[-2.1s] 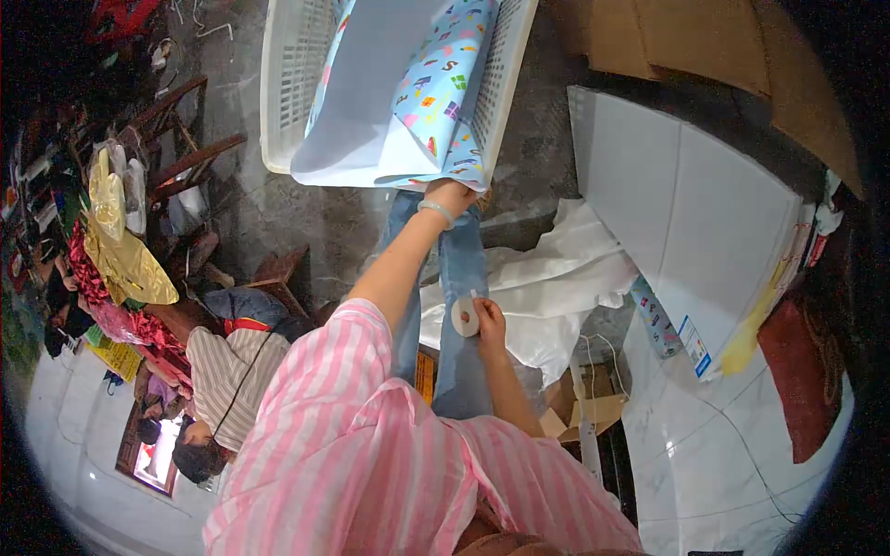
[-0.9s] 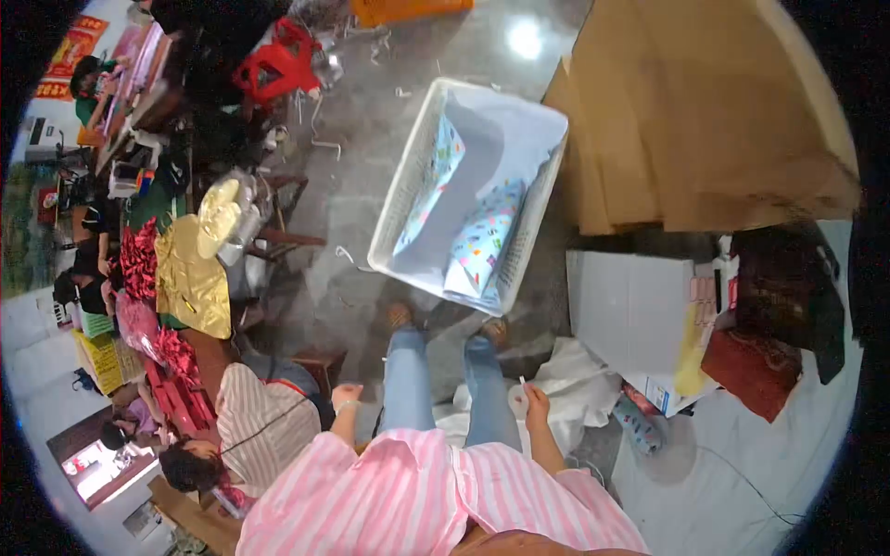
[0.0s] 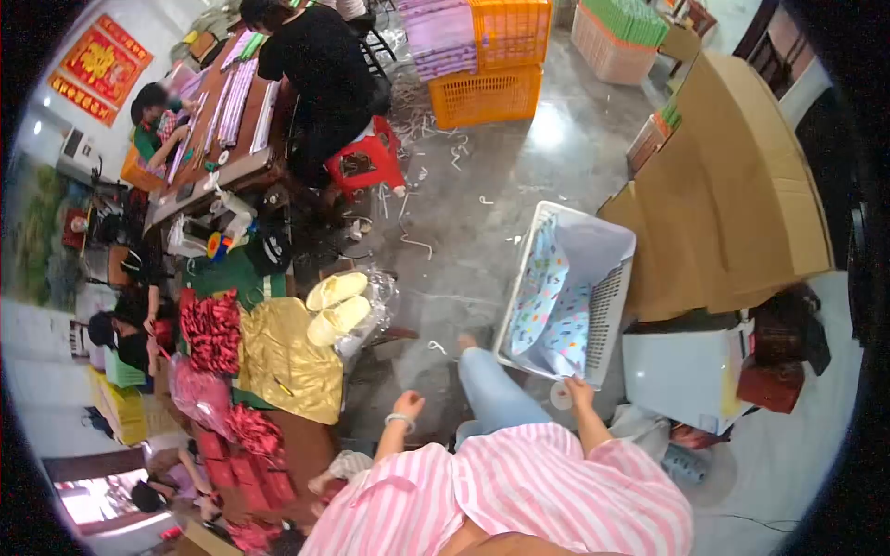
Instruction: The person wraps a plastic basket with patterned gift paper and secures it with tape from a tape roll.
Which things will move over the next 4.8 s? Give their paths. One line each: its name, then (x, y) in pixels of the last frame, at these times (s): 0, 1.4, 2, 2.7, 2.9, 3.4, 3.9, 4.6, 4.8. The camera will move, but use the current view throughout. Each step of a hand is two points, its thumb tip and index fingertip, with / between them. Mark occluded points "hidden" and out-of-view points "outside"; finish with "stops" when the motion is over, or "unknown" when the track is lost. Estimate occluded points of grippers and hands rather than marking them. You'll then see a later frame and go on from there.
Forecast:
white plastic basket: (567, 295) (567, 295) (567, 295) (567, 295) (567, 295) (571, 267) (573, 277) (584, 273) (584, 273)
white tape roll: (560, 396) (516, 229) (470, 229) hidden hidden hidden hidden hidden hidden
left hand: (423, 400)/(417, 397) (521, 104)/(515, 107) (556, 98)/(555, 95) (612, 228)/(615, 233) (613, 235)/(616, 240) (611, 239)/(616, 244) (592, 223)/(593, 229) (602, 227)/(602, 234) (605, 233)/(604, 237)
right hand: (566, 380)/(567, 383) (518, 226)/(524, 242) (472, 227)/(465, 238) (475, 267)/(474, 277) (476, 266)/(471, 275) (522, 249)/(515, 260) (508, 285)/(506, 290) (569, 240)/(574, 244) (571, 246)/(574, 249)

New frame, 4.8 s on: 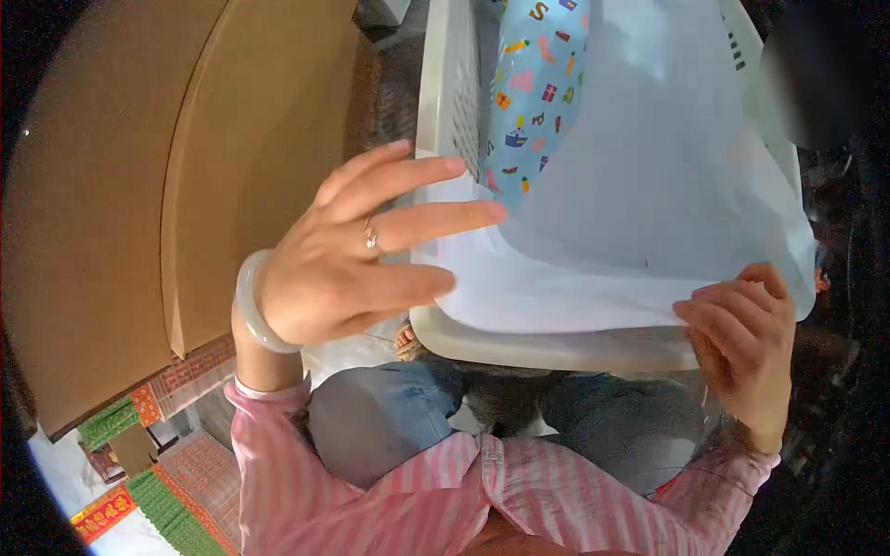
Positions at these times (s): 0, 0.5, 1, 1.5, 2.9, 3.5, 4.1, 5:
white plastic basket: (605, 153) (605, 153) (605, 153) (605, 153) (626, 188) (594, 185) stops
blue patterned gift paper with white back: (619, 174) (644, 210) (640, 217) (607, 202) (655, 228) (642, 192) (638, 198) (639, 187)
left hand: (426, 300)/(442, 278) (440, 311)/(450, 298) (541, 245)/(553, 231) (452, 368)/(456, 338) (471, 346)/(482, 306) (496, 274)/(514, 257) (502, 208)/(535, 194) (457, 215)/(468, 199)
right hand: (693, 329)/(694, 310) (719, 377)/(727, 341) (710, 350)/(714, 325) (709, 326)/(708, 294) (666, 337)/(684, 328) (712, 366)/(712, 349) (703, 391)/(734, 377) (725, 356)/(740, 344)

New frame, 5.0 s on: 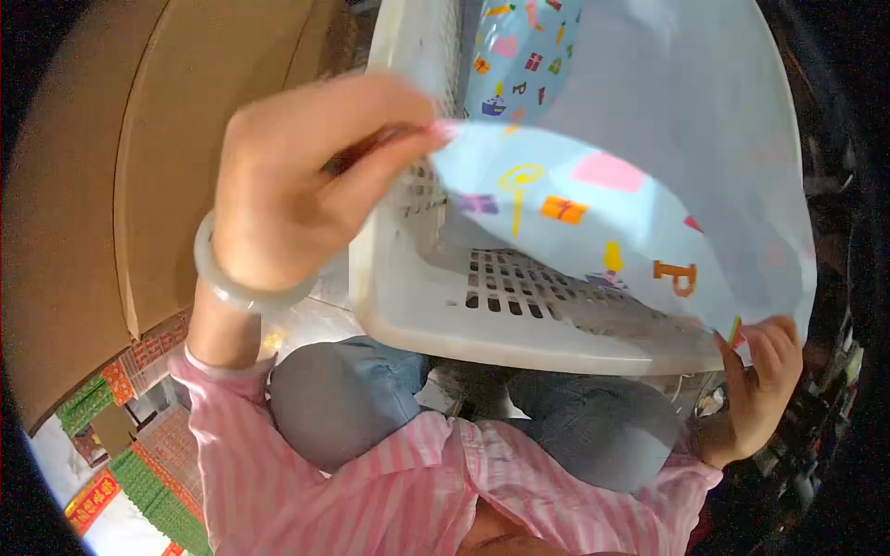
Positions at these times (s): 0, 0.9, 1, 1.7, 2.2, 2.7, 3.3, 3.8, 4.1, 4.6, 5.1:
blue patterned gift paper with white back: (633, 153) (594, 192) (591, 190) (634, 182) (609, 182) (617, 141) stops
white tape roll: hidden hidden hidden hidden hidden hidden hidden (219, 300) (257, 364) (397, 466) (361, 441)
left hand: (406, 148)/(418, 126) (494, 332)/(512, 278) (470, 315)/(499, 273) (439, 298)/(472, 275) (411, 325)/(433, 293) (260, 236)/(244, 220) (384, 272)/(387, 253) (216, 339)/(212, 280) (245, 446)/(232, 329) (370, 509)/(394, 459) (365, 479)/(377, 441)
right hand: (726, 346)/(745, 333) (679, 349)/(683, 325) (690, 357)/(695, 329) (774, 324)/(779, 315) (773, 329)/(777, 301) (693, 360)/(717, 331) (611, 416)/(584, 417) (536, 470)/(491, 474) (505, 494)/(455, 408) (495, 501)/(480, 449) (514, 481)/(513, 475)

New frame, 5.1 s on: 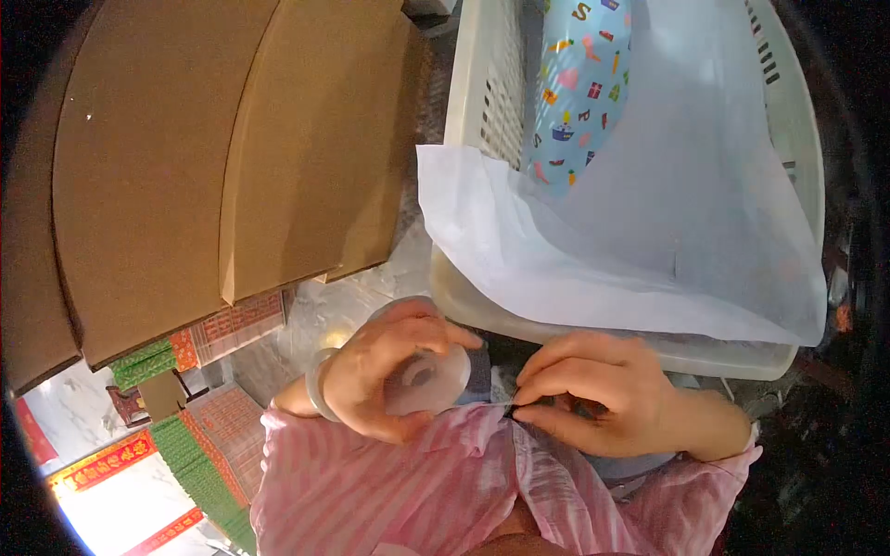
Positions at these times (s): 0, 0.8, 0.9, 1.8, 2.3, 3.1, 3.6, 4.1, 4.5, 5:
white tape roll: (426, 378) (441, 402) (440, 404) (306, 351) (373, 299) (412, 283) (413, 287) (413, 288) (397, 302) (376, 320)
short strip of white tape: hidden hidden hidden (479, 384) (480, 302) (469, 291) (464, 292) (464, 293) (466, 288) hidden
left hand: (422, 411)/(438, 378) (436, 415)/(470, 407) (441, 417)/(470, 407) (315, 383)/(325, 352) (395, 312)/(412, 281) (432, 307)/(457, 283) (431, 314)/(457, 295) (431, 315)/(455, 298) (431, 312)/(452, 283) (413, 348)/(401, 316)
right hand: (532, 413)/(530, 400) (521, 430)/(505, 426) (523, 440)/(505, 431) (509, 394)/(509, 396) (509, 294)/(513, 299) (481, 284)/(483, 285) (470, 286)/(479, 281) (472, 280)/(489, 263) (486, 283)/(486, 276) (494, 319)/(470, 298)

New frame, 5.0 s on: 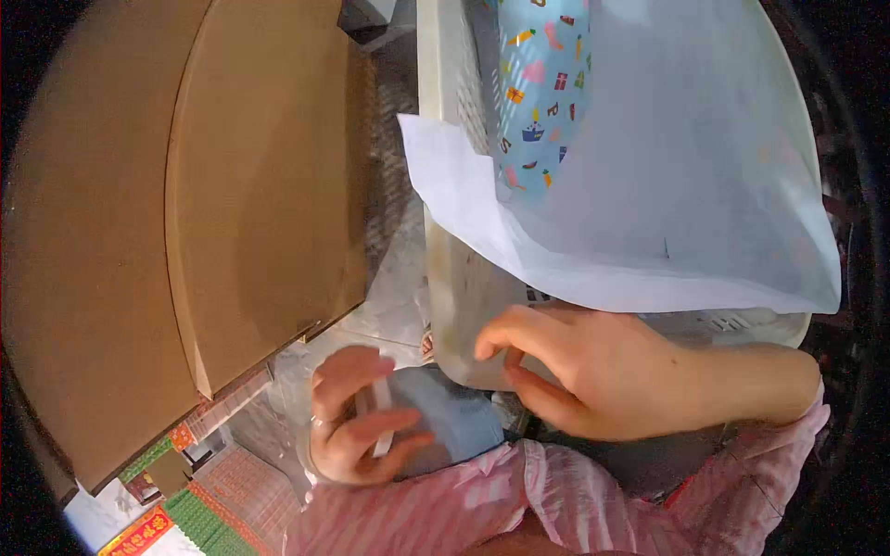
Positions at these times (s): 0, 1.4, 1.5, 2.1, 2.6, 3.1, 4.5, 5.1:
white tape roll: (380, 414) (388, 440) (386, 441) (380, 440) (379, 442) (378, 441) (386, 449) (384, 449)
left hand: (430, 432)/(410, 408) (434, 470)/(417, 448) (432, 469)/(414, 448) (428, 475)/(409, 450) (425, 476)/(406, 451) (425, 478)/(405, 452) (431, 484)/(412, 457) (431, 484)/(410, 458)
right hand: (524, 391)/(492, 374) (477, 359)/(471, 350) (477, 361)/(471, 353) (486, 362)/(469, 353) (493, 358)/(472, 345) (492, 362)/(459, 352) (565, 372)/(491, 358) (522, 359)/(499, 347)

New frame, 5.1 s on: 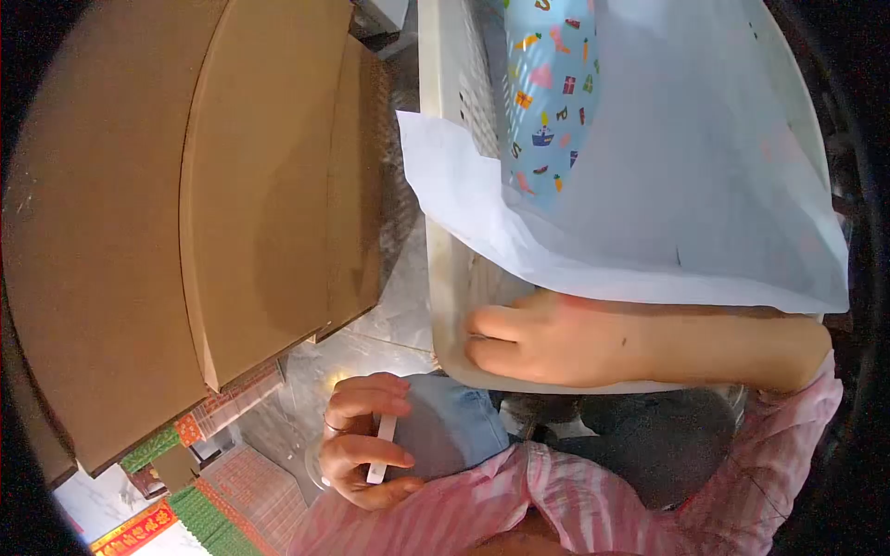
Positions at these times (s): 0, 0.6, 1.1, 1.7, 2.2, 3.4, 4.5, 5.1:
blue patterned gift paper with white back: (637, 164) (637, 164) (637, 164) (639, 220) (646, 173) (639, 170) (646, 205) (647, 211)
white tape roll: (382, 445) (358, 406) (298, 327) (387, 345) (400, 321) (394, 341) (374, 302) (367, 329)
left hand: (428, 482)/(407, 454) (369, 455)/(393, 398) (311, 356)/(310, 309) (435, 387)/(461, 365) (440, 355)/(454, 353) (427, 367)/(448, 369) (420, 359)/(434, 342) (415, 381)/(433, 374)
right hand: (523, 360)/(500, 347) (737, 429)/(740, 416) (743, 348)/(759, 285) (707, 410)/(698, 383) (554, 196)/(556, 197) (530, 231)/(535, 223) (514, 281)/(514, 274) (514, 287)/(509, 278)

